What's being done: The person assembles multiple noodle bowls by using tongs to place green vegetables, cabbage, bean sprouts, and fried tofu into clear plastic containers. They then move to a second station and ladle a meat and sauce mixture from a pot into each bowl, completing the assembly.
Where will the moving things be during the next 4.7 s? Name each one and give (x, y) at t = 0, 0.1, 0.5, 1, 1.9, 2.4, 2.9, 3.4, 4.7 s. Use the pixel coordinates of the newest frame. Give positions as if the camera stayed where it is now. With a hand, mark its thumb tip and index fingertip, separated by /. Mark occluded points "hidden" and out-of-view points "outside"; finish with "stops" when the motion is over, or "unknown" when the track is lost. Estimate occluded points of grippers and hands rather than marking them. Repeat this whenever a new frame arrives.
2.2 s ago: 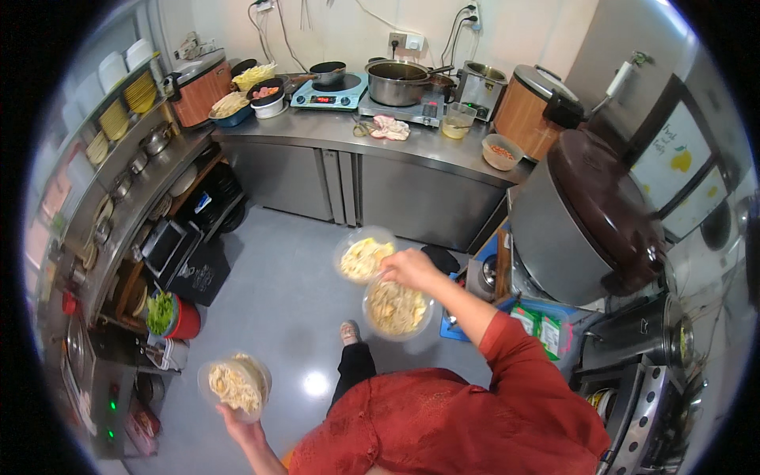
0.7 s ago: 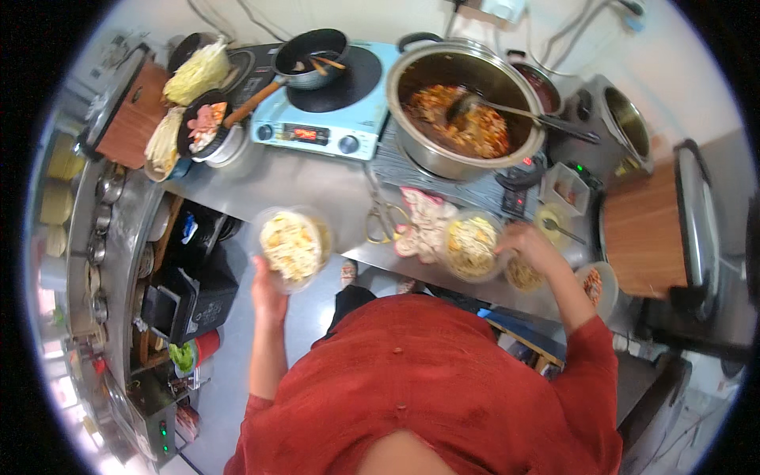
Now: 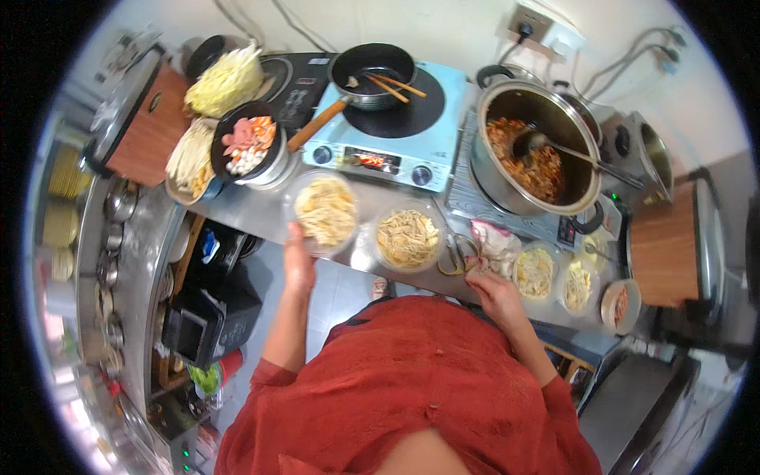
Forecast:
clear plastic noodle bowl: (324, 213) (311, 210) (319, 200) (319, 200) (334, 194) (347, 193) stops
clear plastic noodle bowl: (407, 235) (407, 235) (407, 235) (417, 234) (422, 236) (422, 232) (400, 245) (449, 241) (471, 245)
white cloth with pink edging: (495, 247) (495, 247) (489, 243) (495, 249) (262, 199) stops
gold-handled kitchen scissors: (452, 246) (452, 246) (452, 246) (452, 246) (452, 246) (471, 235) (452, 253) (568, 340) (599, 293)
left hand: (290, 220)/(311, 217) (280, 216)/(300, 217) (341, 239)/(330, 215) (397, 252)/(378, 214) (270, 214)/(258, 197) (396, 249)/(401, 231) (368, 257)/(380, 237) (410, 238)/(414, 226) (372, 241)/(371, 234)
right hand: (474, 286)/(469, 278) (471, 284)/(468, 272) (485, 266)/(498, 247) (516, 249)/(513, 241) (372, 186)/(375, 176) (465, 258)/(464, 244) (446, 280)/(456, 252) (558, 348)/(572, 339) (634, 218)/(635, 210)

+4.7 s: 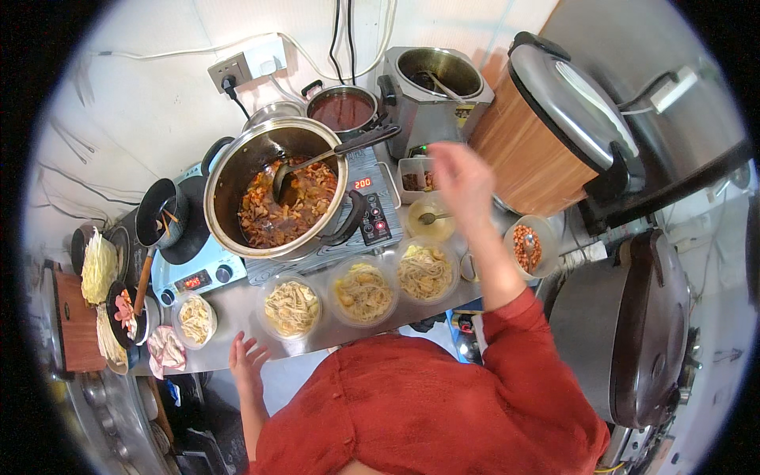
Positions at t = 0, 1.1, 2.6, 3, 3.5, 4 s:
metal ladle with black handle: (329, 153) (329, 153) (329, 153) (329, 153) (317, 186) (329, 177)
left hand: (237, 341)/(241, 332) (250, 356)/(250, 349) (241, 384)/(239, 379) (240, 386)/(240, 382) (193, 349)/(202, 344) (192, 334)/(209, 329)
right hand: (438, 165)/(433, 156) (435, 158)/(454, 168) (435, 160)/(449, 171) (455, 126)/(453, 124) (369, 183)/(341, 167) (367, 195)/(360, 178)

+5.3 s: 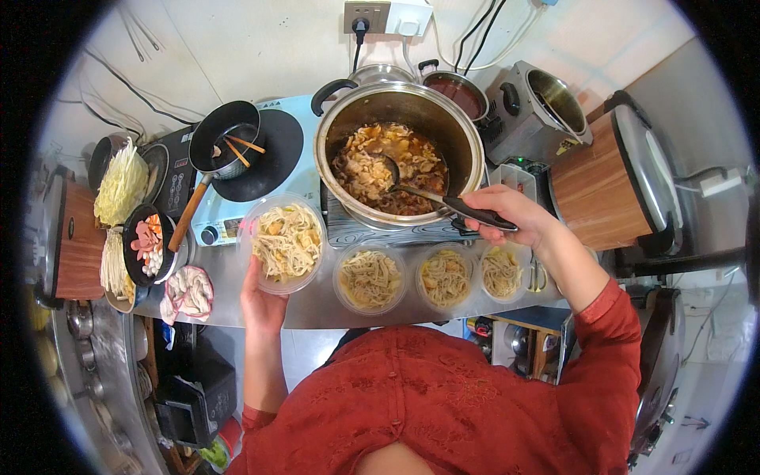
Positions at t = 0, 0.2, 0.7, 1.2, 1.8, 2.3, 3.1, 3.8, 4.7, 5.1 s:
clear plastic noodle bowl: (285, 243) (288, 233) (289, 223) (280, 225) (260, 242) (270, 242) (263, 245) (265, 239) (259, 265) (258, 267)
metal ladle with black handle: (441, 199) (447, 192) (459, 191) (401, 220) (350, 213) (367, 207) (374, 232) (381, 224) (442, 172) (431, 175)
left hand: (247, 256)/(268, 239) (250, 246)/(273, 230) (248, 239)/(274, 216) (252, 235)/(279, 218) (238, 258)/(266, 234) (240, 251)/(271, 229) (236, 258)/(264, 235) (237, 255)/(265, 232) (229, 274)/(261, 249) (225, 282)/(254, 259)
right hand: (463, 196)/(465, 216) (475, 194)/(476, 214) (496, 194)/(485, 207) (473, 232)/(449, 234) (407, 251)/(394, 223) (434, 227)/(412, 218) (437, 261)/(415, 240) (441, 258)/(422, 236) (490, 211)/(478, 179) (533, 229)/(533, 214)

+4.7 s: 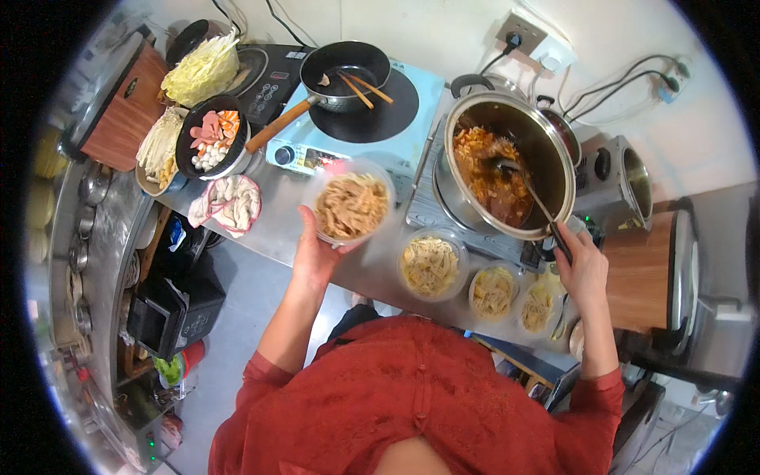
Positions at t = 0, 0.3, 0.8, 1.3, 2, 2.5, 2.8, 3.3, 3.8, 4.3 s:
clear plastic noodle bowl: (351, 204) (329, 204) (364, 223) (381, 234) (404, 234) (413, 227) (416, 233) (413, 233) (419, 237) (415, 228)
gold-handled kitchen scissors: (560, 321) (560, 321) (558, 311) (567, 328) (485, 277) (513, 242) (469, 232) (484, 228) (470, 233) (460, 229)
left hand: (297, 201)/(334, 192) (287, 206)/(320, 198) (309, 217)/(341, 212) (333, 242)/(353, 223) (348, 226)/(373, 217) (355, 206)/(388, 209) (356, 210)/(391, 213) (356, 215)/(384, 215) (367, 217)/(392, 220) (358, 209)/(391, 211)
right hand: (560, 251)/(562, 220) (595, 280)/(602, 268) (550, 322)/(560, 308) (570, 314)/(573, 308) (503, 296)/(482, 259) (529, 268)/(516, 229) (505, 256)/(473, 221) (513, 252)/(493, 220) (499, 253)/(482, 224) (491, 257)/(471, 224)

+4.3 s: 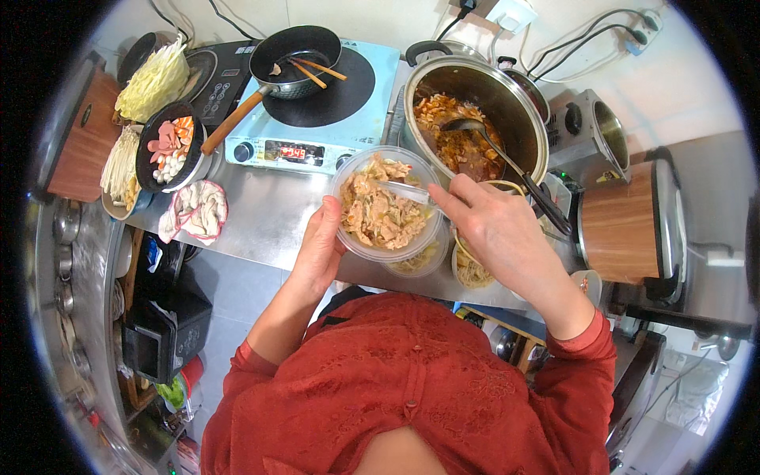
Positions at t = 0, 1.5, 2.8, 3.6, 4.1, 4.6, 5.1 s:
clear plastic noodle bowl: (386, 204) (387, 192) (389, 194) (394, 194) (400, 198) stops
gold-handled kitchen scissors: (432, 198) (531, 165) (472, 212) (450, 240) (441, 204) (436, 204) (442, 212)
left hand: (323, 193)/(359, 191) (321, 180)/(354, 176) (335, 181)/(363, 185) (337, 179)/(368, 181) stops
right hand: (469, 223)/(443, 191) (556, 200)/(541, 157) (511, 241)/(483, 209) (474, 271)/(455, 232) (469, 241)/(451, 194) (474, 232)/(451, 194) (470, 243)/(449, 201)

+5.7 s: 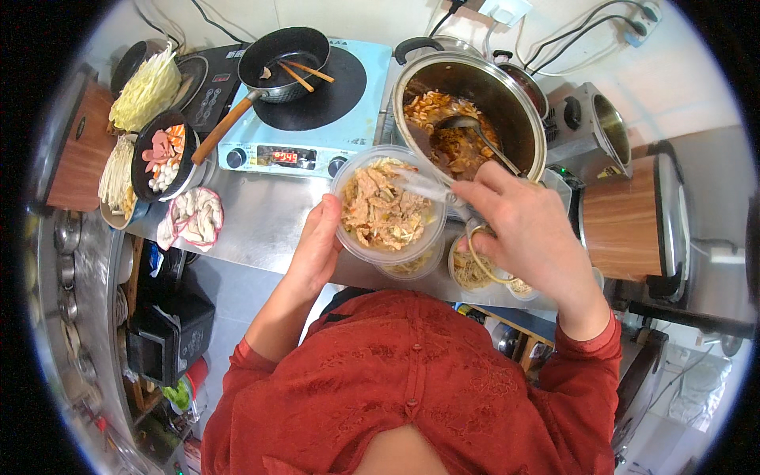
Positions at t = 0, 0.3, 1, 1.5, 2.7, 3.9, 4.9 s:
clear plastic noodle bowl: (388, 205) (388, 208) (381, 202) (381, 204) (374, 192) stops
gold-handled kitchen scissors: (450, 196) (463, 189) (459, 212) (464, 205) (456, 226) (443, 215) (464, 207)
left hand: (324, 190)/(358, 187) (320, 194)/(357, 188) (311, 193)/(349, 184) (311, 191)/(348, 185) (306, 185)/(343, 177) (308, 193)/(346, 185) (311, 189)/(343, 186)
right hand: (481, 241)/(467, 193) (487, 220)/(472, 180) (497, 241)/(475, 206) (504, 229)/(481, 199) (499, 247)/(479, 222) (486, 234)/(471, 217) (505, 218)/(494, 203)

